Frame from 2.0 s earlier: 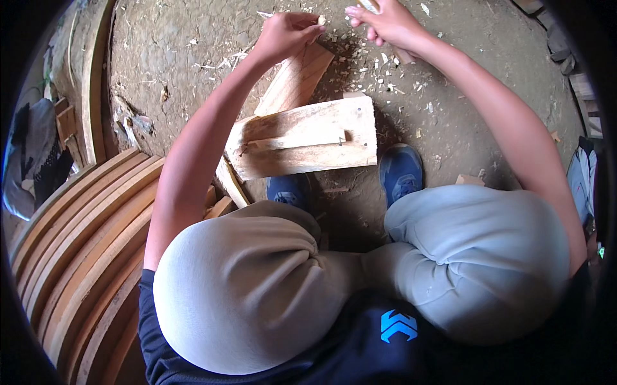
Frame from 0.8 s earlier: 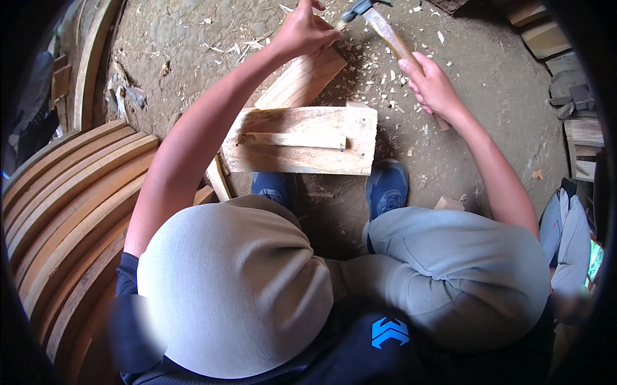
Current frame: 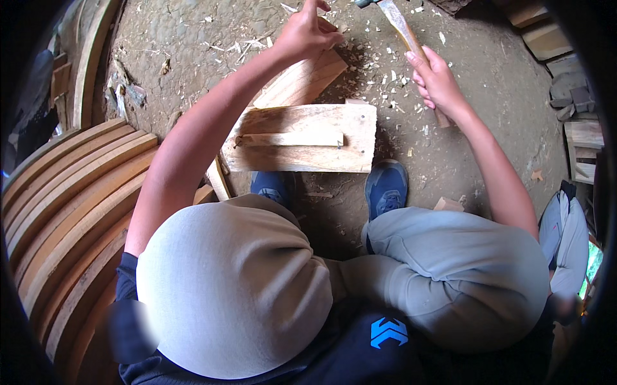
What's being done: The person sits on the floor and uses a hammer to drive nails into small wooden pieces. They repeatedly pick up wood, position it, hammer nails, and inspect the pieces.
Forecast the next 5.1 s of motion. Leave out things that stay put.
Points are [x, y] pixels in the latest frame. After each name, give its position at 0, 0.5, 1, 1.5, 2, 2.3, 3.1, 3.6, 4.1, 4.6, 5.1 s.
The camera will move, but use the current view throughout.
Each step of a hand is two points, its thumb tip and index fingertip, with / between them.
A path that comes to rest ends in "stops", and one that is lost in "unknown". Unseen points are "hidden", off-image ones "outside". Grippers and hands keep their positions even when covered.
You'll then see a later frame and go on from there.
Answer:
claw hammer with wooden handle: [410, 40] [414, 49] [399, 64] [401, 65] [400, 60] [413, 59] [404, 48] [416, 27] [390, 28] [419, 13] [371, 35]
small rectangular wooden block: [304, 79] [304, 79] [304, 79] [304, 79] [304, 79] [304, 79] [301, 57] [299, 59] [295, 60] [294, 62] [290, 65]
small wooden wedge: [336, 29] [343, 36] [342, 36] [342, 36] [339, 35] [292, 25] stops
left hand: [337, 34]/[324, 9] [341, 42]/[338, 10] [337, 41]/[331, 10] [332, 40]/[329, 9] [330, 38]/[325, 8] [318, 67]/[301, 31] [316, 64]/[288, 33] [288, 93]/[273, 65] [286, 94]/[270, 68] [286, 99]/[268, 61] [284, 100]/[267, 73]
right hand: [407, 56]/[407, 55] [418, 80]/[418, 84] [403, 90]/[405, 91] [401, 89]/[405, 89] [396, 90]/[401, 91] [408, 83]/[406, 88] [403, 71]/[403, 76] [406, 46]/[406, 50] [391, 47]/[397, 55] [407, 29]/[406, 36] [377, 53]/[385, 60]

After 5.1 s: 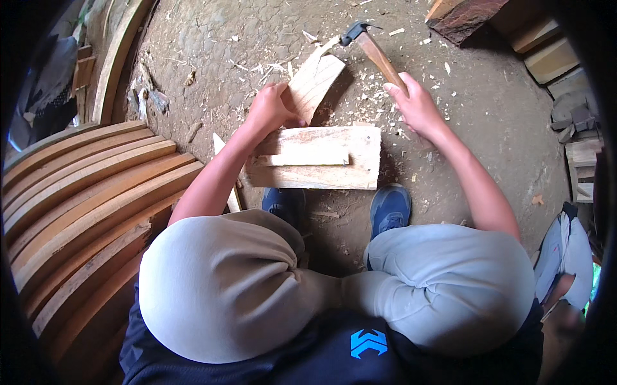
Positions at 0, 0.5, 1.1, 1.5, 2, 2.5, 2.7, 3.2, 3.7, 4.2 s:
claw hammer with wooden handle: [383, 65] [408, 52] [380, 63] [376, 69] [401, 55] [397, 58] [394, 51] [383, 60] [393, 52] [374, 66]
left hand: [300, 122]/[286, 94] [301, 124]/[288, 80] [302, 124]/[289, 83] [297, 126]/[286, 85] stops
right hand: [388, 82]/[394, 89] [404, 65]/[406, 74] [380, 78]/[384, 86] [380, 81]/[387, 91] [394, 73]/[396, 82] [385, 81]/[386, 83] [390, 65]/[391, 73] [381, 79]/[384, 83] [394, 64]/[395, 74] [379, 83]/[384, 89]

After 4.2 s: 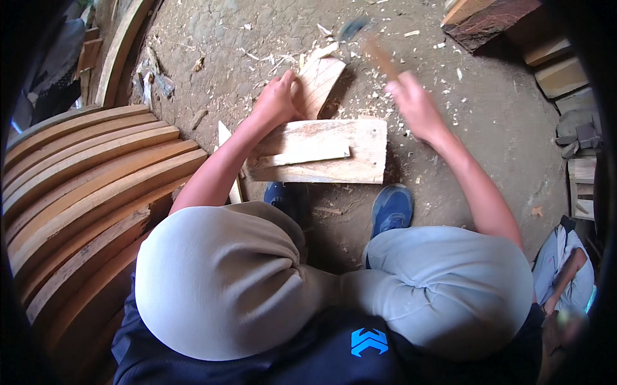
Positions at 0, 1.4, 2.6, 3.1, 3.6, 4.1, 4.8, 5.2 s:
claw hammer with wooden handle: [386, 65] [400, 71] [407, 72] [410, 69] [412, 76] [417, 96] [400, 116] [394, 118]
small rectangular wooden block: [313, 89] [311, 80] [271, 48] [271, 61] [272, 70] [260, 78] stops
short wooden strip with nails: [302, 156] [302, 156] [302, 156] [302, 156] [302, 156] [308, 158] [261, 63] [258, 64]
left hand: [303, 119]/[293, 80] [318, 98]/[298, 68] [252, 43]/[265, 42] [265, 81]/[274, 45] [272, 65]/[267, 60] [315, 165]/[322, 141] [258, 66]/[260, 51] [225, 122]/[223, 113]
right hand: [390, 82]/[395, 90] [408, 89]/[411, 92] [412, 94]/[416, 99] [414, 91]/[417, 96] [416, 95]/[421, 100] [423, 118]/[427, 113] [413, 138]/[419, 122] [408, 139]/[413, 125]

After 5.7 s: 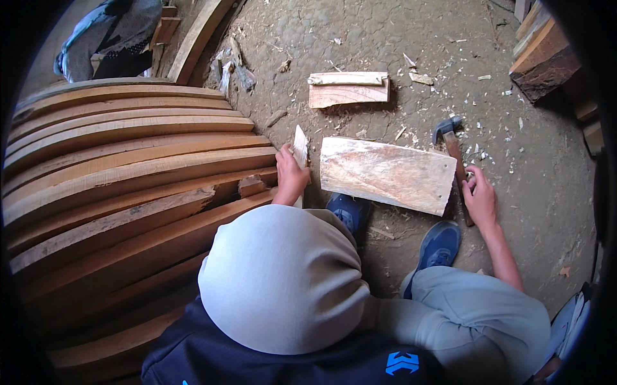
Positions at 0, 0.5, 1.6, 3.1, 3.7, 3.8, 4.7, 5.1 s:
long tapered wooden piece: [300, 173] [300, 159] hidden hidden hidden hidden hidden hidden
left hand: [303, 167]/[288, 145] [304, 150]/[289, 130] unknown

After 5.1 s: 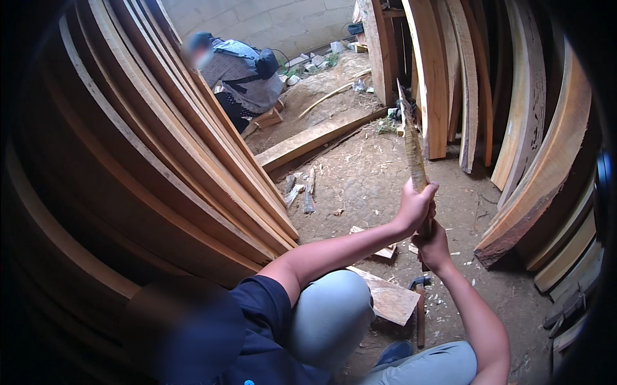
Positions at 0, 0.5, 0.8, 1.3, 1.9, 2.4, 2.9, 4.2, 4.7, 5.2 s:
short wooden strip with nails: [380, 240] [380, 240] [380, 240] [380, 240] [372, 233] [379, 229] [454, 187] [464, 206] [462, 206] [457, 205]
long tapered wooden piece: [416, 168] [411, 163] [414, 167] [419, 181] [444, 202] [444, 210] [471, 169] [484, 175] [481, 173] [474, 182]
left hand: [436, 183]/[429, 188] [429, 183]/[425, 184] [434, 183]/[434, 179] [441, 197]/[434, 192] [371, 233]/[374, 225] [374, 235]/[375, 232] [461, 180]/[455, 183] [468, 201]/[468, 198] [470, 198]/[468, 204] [468, 195]/[454, 202]
right hand: [414, 238]/[418, 227] [411, 238]/[418, 215] [408, 241]/[416, 219] [425, 236]/[432, 228] [446, 220]/[444, 231] [450, 231]/[439, 242] [464, 206]/[460, 202] [463, 211]/[465, 199] stops

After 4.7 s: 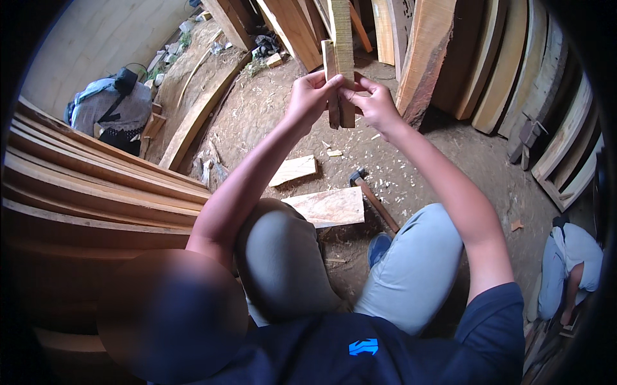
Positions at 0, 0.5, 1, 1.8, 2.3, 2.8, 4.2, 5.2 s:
short wooden strip with nails: [331, 84] [330, 87] [328, 83] [324, 82] [328, 81] [281, 80] [287, 180] [308, 196]
long tapered wooden piece: [342, 50] [341, 62] [341, 67] [337, 66] [341, 70] [296, 77] [309, 154] [336, 196]
left hand: [341, 75]/[345, 82] [341, 75]/[333, 88] [335, 72]/[337, 82] [324, 70]/[333, 81] [329, 70]/[336, 84] [282, 71]/[293, 75] [293, 181]/[291, 187] [308, 203]/[307, 197]
right hand: [342, 91]/[341, 81] [347, 93]/[343, 83] [346, 95]/[345, 84] [342, 95]/[339, 83] [345, 96]/[341, 83] [330, 97]/[335, 87] [347, 150]/[346, 141] [348, 202]/[346, 190]

